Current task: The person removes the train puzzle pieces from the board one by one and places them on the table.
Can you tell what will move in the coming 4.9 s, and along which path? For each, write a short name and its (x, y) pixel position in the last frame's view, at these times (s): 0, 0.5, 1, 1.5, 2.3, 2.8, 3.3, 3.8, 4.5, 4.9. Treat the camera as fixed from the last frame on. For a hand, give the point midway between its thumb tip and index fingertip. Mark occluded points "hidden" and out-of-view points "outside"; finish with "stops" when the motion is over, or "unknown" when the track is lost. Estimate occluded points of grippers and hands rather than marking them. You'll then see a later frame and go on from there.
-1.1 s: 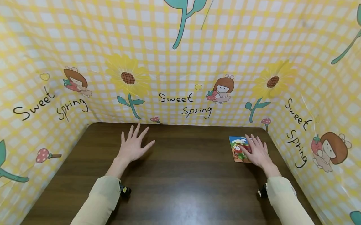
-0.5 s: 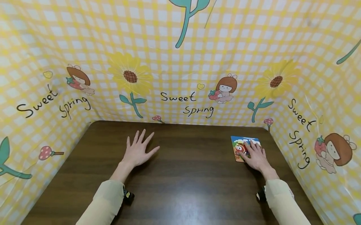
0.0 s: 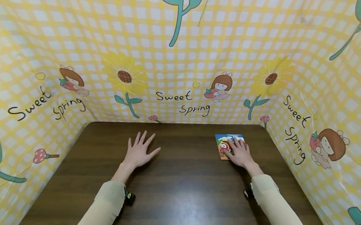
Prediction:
train puzzle board: (231, 147) (217, 147) (203, 147) (192, 148) (184, 149) (184, 150) (180, 150) (178, 151) (169, 151) (167, 152)
blue sky and cloud puzzle piece: hidden hidden hidden hidden hidden hidden hidden (178, 141) (170, 142) (168, 143)
right hand: (219, 144) (205, 144) (190, 144) (179, 144) (171, 146) (173, 148) (180, 150) (180, 149) (172, 151) (169, 151)

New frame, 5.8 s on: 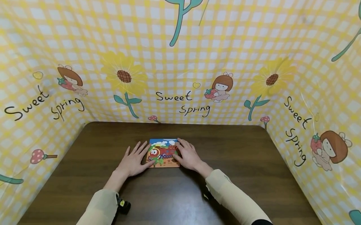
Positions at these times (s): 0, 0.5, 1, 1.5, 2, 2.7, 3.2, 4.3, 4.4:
white and red corner puzzle piece: (175, 144) (175, 144) (175, 144) (175, 144) (175, 144) (175, 144) (177, 144) (184, 143) (187, 144)
right hand: (168, 148) (168, 143) (167, 145) (166, 144) (166, 144) (165, 144) (166, 143) (178, 143) (181, 143)

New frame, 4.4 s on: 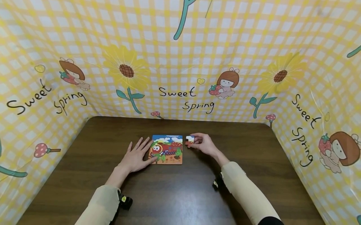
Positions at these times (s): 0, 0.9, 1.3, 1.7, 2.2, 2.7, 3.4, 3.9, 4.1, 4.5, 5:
white and red corner puzzle piece: (190, 141) (203, 144) stops
right hand: (184, 140) (198, 142) (199, 143) (199, 141) (186, 142) (173, 147) (170, 147) (170, 150) (170, 149) (168, 149) (166, 148)

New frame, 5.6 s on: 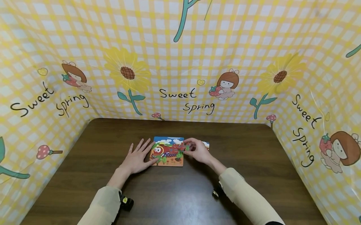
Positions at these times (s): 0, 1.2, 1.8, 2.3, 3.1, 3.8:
red and green edge puzzle piece: (186, 148) (205, 155) (204, 155) hidden hidden hidden
right hand: (178, 147) (198, 156) (198, 153) (186, 151) (181, 152) (183, 153)

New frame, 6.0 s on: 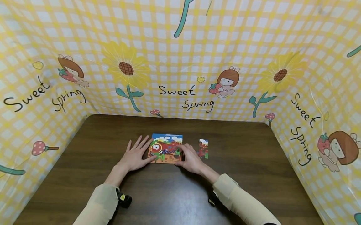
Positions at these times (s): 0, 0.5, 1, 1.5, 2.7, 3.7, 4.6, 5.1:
orange corner puzzle piece with cactus and rock: (177, 158) (177, 157) (178, 156) (190, 156) (203, 162) stops
right hand: (169, 154) (168, 153) (169, 153) (184, 153) (196, 160) (196, 145) (172, 136) (166, 138)

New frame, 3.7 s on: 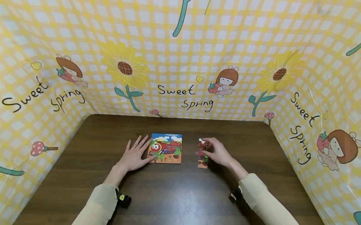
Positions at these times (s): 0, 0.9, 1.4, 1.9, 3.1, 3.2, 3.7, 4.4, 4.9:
blue sky and cloud puzzle piece: (167, 138) (167, 138) (167, 138) (168, 139) (168, 138) (168, 138) (178, 137) (192, 141) (191, 141)
right hand: (196, 145) (172, 136) (166, 138) (164, 140) (163, 138) (163, 138) (174, 138) (188, 141) (188, 141)

